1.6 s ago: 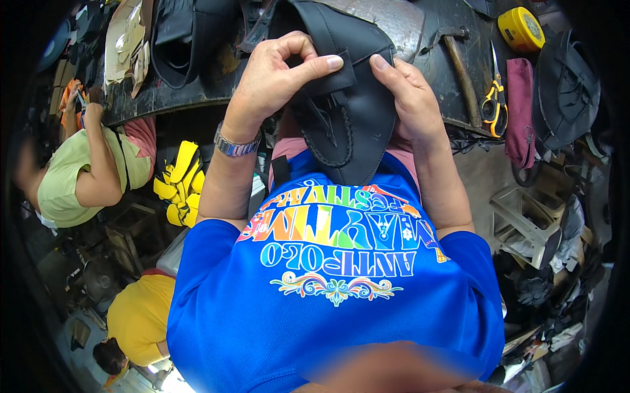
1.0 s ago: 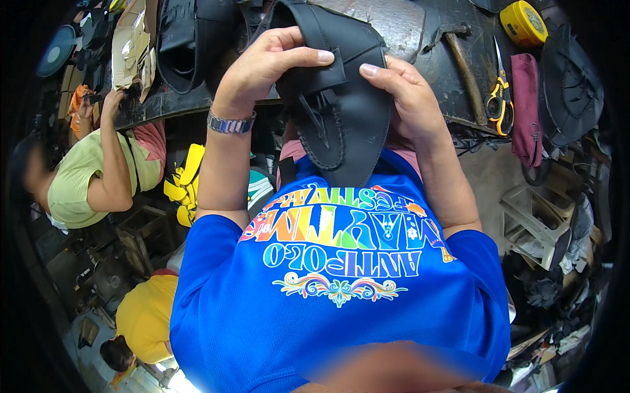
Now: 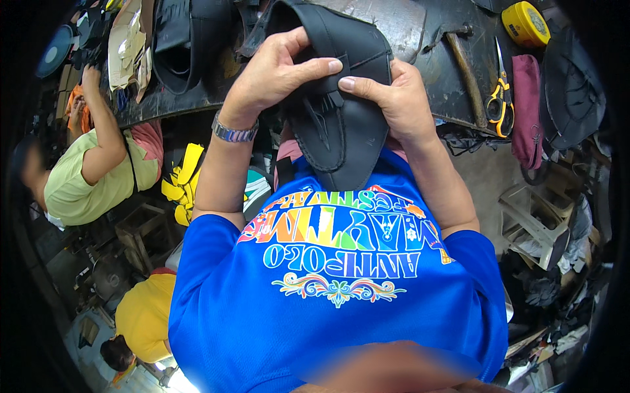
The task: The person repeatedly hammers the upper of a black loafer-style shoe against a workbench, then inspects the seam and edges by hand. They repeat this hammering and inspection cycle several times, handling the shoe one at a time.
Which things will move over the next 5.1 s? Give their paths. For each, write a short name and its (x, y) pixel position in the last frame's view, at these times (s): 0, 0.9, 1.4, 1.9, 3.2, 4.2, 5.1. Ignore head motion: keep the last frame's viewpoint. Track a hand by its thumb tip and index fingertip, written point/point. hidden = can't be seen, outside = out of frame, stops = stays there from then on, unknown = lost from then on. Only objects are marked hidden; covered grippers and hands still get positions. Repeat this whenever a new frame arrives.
black loafer shoe upper: (337, 93) (343, 86) (345, 89) (367, 88) (353, 87) (349, 87) (347, 93)
left hand: (338, 68)/(339, 47) (278, 74)/(247, 46) (294, 94)/(282, 66) (333, 113)/(333, 81) (310, 80)/(321, 61) (302, 80)/(319, 62) (326, 87)/(336, 66)
right hand: (344, 82)/(343, 68) (370, 75)/(362, 54) (381, 60)/(366, 53) (428, 71)/(404, 59) (412, 74)/(391, 57) (392, 47)/(413, 0) (362, 67)/(363, 61)

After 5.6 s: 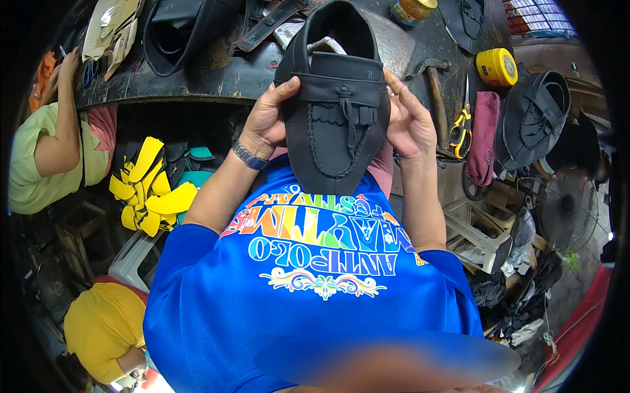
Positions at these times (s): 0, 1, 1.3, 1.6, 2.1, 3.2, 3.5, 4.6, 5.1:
black loafer shoe upper: (335, 96) (343, 103) (426, 70) (357, 36) (368, 45) (364, 36) stops
wooden-handled hammer: (436, 96) (436, 96) (436, 96) (436, 96) (436, 96) (389, 62) (434, 44) (385, 59) (395, 94)
left hand: (289, 80)/(308, 72) (341, 80)/(340, 67) (300, 43)/(314, 19) (263, 14)/(277, 5) (284, 21)/(288, 4) (308, 19)/(305, 5) (309, 19)/(308, 6) (300, 11)/outside (301, 16)/outside
right hand: (399, 85)/(377, 68) (376, 99)/(365, 82) (402, 107)/(406, 77) (338, 74)/(342, 65) (373, 99)/(384, 79) (392, 80)/(399, 49) (407, 71)/(421, 41) (393, 80)/(400, 50) (389, 122)/(397, 92)

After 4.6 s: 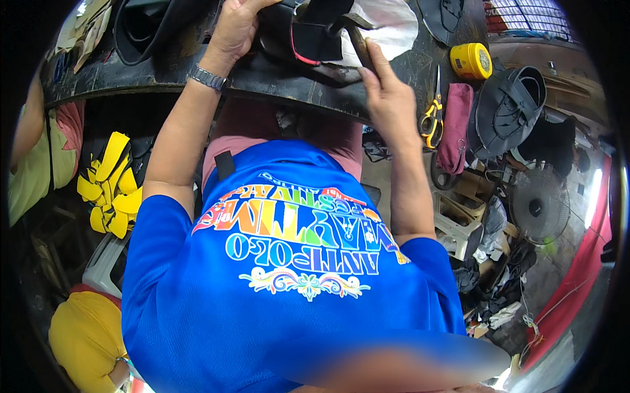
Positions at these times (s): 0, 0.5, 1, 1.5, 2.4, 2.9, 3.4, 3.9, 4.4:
black loafer shoe upper: (337, 28) (336, 26) (337, 25) (318, 23) (303, 39) (301, 44) (307, 44) stops
wooden-handled hammer: (359, 47) (368, 82) (378, 53) (390, 14) (401, 35) (343, 37) (346, 14) (361, 52) (393, 64)
left hand: outside (276, 2)/outside outside outside outside outside outside outside outside
right hand: (367, 68)/(375, 39) (361, 110)/(370, 80) (381, 75)/(389, 50) (389, 57)/(400, 25) (376, 70)/(388, 39) (345, 62)/(347, 29) (344, 42)/(349, 12) (367, 77)/(374, 50) (387, 86)/(397, 61)

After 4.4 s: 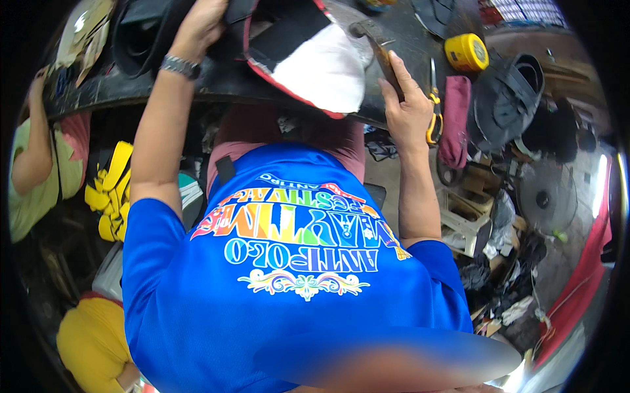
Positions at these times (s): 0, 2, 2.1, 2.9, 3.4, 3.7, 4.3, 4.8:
black loafer shoe upper: (300, 51) (329, 100) (325, 103) (324, 93) (321, 98) (321, 102) (319, 104) (321, 109)
wooden-handled hammer: (386, 61) hidden hidden (392, 120) stops
left hand: outside (325, 74)/(331, 69) (317, 75)/(326, 73) (275, 64)/(298, 68) (309, 59)/(314, 36) (316, 61)/(310, 55) (331, 31)/(335, 56) (361, 36)/(373, 42)
right hand: (382, 83)/(390, 58) (356, 75)/(357, 67) (358, 82)/(359, 75) (386, 87)/(371, 63) (361, 88)/(373, 47) (363, 93)/(381, 53) (397, 62)/(409, 36) (389, 56)/(362, 39)

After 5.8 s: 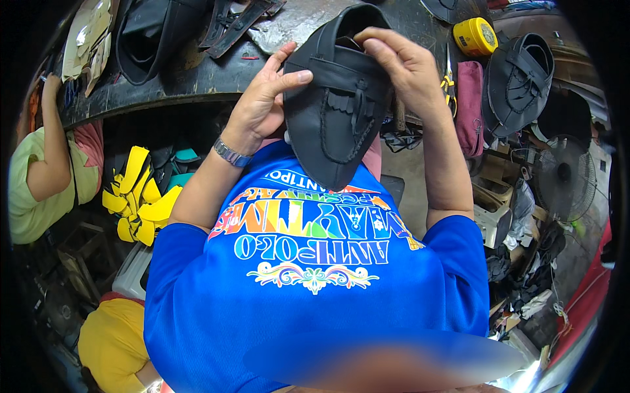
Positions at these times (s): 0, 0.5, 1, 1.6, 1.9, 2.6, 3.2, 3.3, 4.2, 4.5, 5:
black loafer shoe upper: (337, 96) (339, 95) (326, 89) (323, 87) (326, 98) (429, 73) hidden hidden outside (528, 22) outside
left hand: (308, 76)/(298, 44) (311, 74)/(305, 36) (305, 63)/(298, 28) (303, 50)/(305, 23) (289, 62)/(300, 29) (392, 100)/(400, 35) (347, 71)/(355, 34) (322, 66)/(332, 46) (312, 70)/(320, 65) stops
right hand: (372, 45)/(360, 38) (373, 49)/(367, 38) (393, 38)/(387, 33) (384, 44)/(367, 33) (403, 88)/(389, 75) (451, 67)/(463, 44) unknown

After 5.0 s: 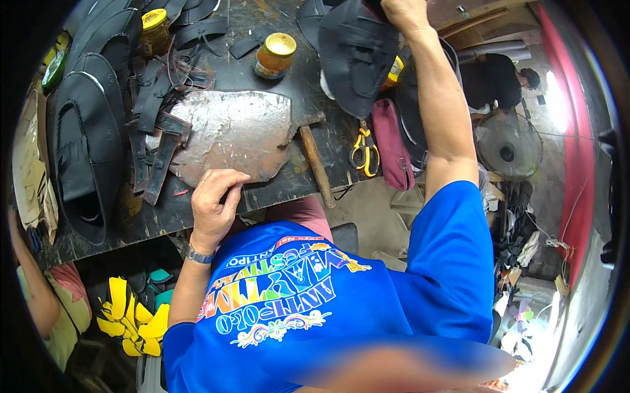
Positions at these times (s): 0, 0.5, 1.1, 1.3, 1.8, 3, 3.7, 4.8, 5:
black loafer shoe upper: (356, 54) (321, 50) (321, 50) (323, 43) stops
black loafer shoe upper: hidden hidden hidden hidden (317, 37) (249, 172) (269, 193) (264, 187) (264, 187)
left hand: (238, 184)/(242, 178) (237, 187)/(243, 179) (235, 187)/(242, 178) (236, 186)/(242, 178) (202, 180)/(202, 138) (212, 157)/(238, 147) (246, 175)/(266, 163) (255, 182)/(262, 166) (256, 178)/(260, 164)
right hand: outside (331, 6)/(331, 4) (335, 8)/(336, 6) outside outside (282, 121)/(286, 111) (285, 185)/(291, 179) (276, 182)/(285, 180) (272, 180)/(284, 169)

